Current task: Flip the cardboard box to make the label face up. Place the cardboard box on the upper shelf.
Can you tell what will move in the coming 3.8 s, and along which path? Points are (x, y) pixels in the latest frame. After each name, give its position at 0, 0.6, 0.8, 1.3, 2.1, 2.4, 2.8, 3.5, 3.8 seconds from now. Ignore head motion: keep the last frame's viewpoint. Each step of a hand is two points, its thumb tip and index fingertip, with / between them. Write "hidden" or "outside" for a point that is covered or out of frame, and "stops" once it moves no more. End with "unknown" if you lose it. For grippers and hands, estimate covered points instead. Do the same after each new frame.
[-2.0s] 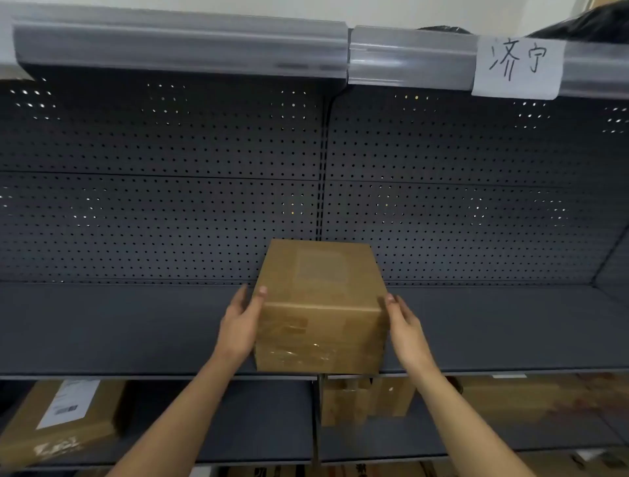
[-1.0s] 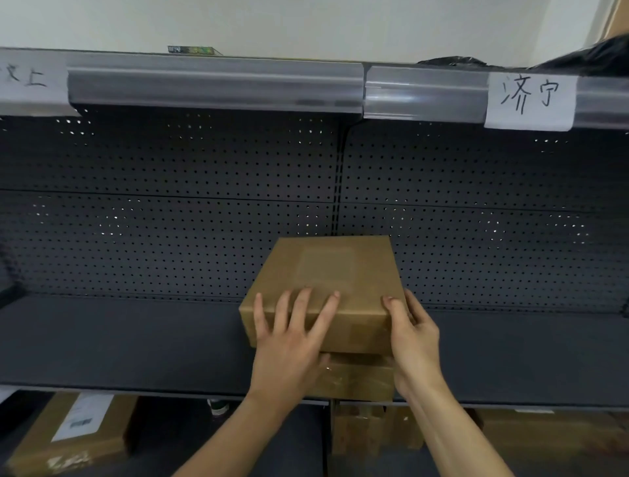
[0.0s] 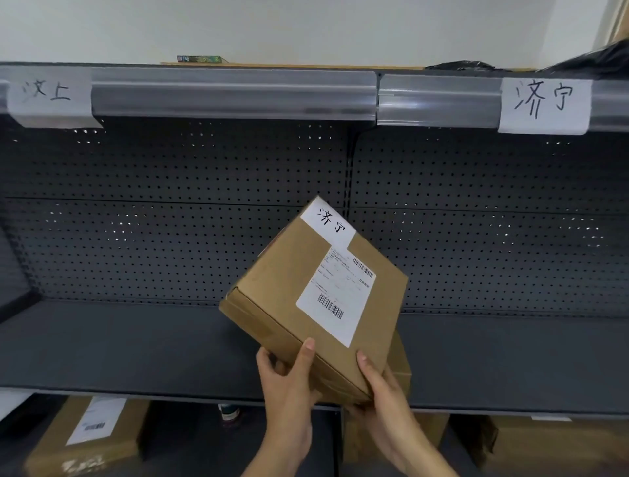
cardboard box labeled 济宁: (316, 298) (340, 309) (337, 310) (351, 313) (465, 171) (502, 57) (497, 33) (480, 65) (463, 68)
left hand: (314, 343)/(287, 327) (269, 336)/(254, 302) (273, 344)/(258, 308) (270, 367)/(248, 316) (363, 237)/(321, 165) (416, 27)/outside outside outside/(436, 55) outside
right hand: (354, 356)/(352, 340) (398, 357)/(410, 312) (394, 360)/(407, 311) (408, 377)/(439, 334) (621, 280)/outside outside outside outside/(594, 28) outside

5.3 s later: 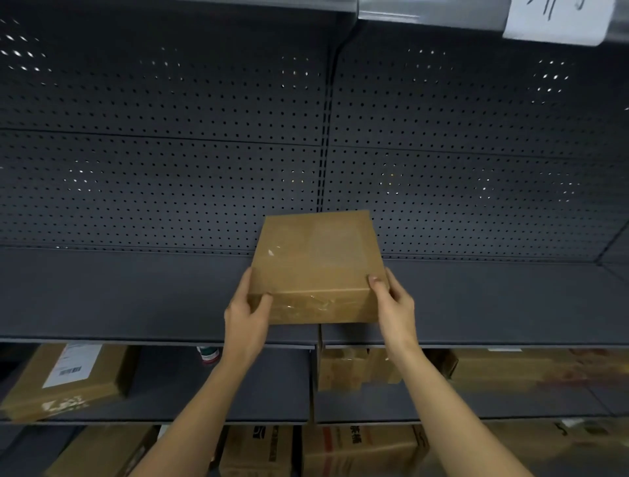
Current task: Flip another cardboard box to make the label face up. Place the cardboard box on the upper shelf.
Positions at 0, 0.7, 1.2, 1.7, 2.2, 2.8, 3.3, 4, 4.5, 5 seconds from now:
cardboard box labeled 汶上: (318, 268) (301, 263) (282, 259) (290, 255) (294, 269) (225, 236) outside outside outside outside
left hand: (268, 290)/(256, 261) (303, 328)/(291, 278) (276, 288)/(253, 284) (280, 300)/(265, 291) (235, 309)/(228, 280) (144, 305)/(117, 267) outside unknown
right hand: (372, 274)/(383, 265) (363, 263)/(369, 251) (333, 291)/(327, 292) (335, 295)/(343, 271) (353, 292)/(368, 264) (302, 272)/(317, 228) (43, 234)/(102, 132) outside outside outside

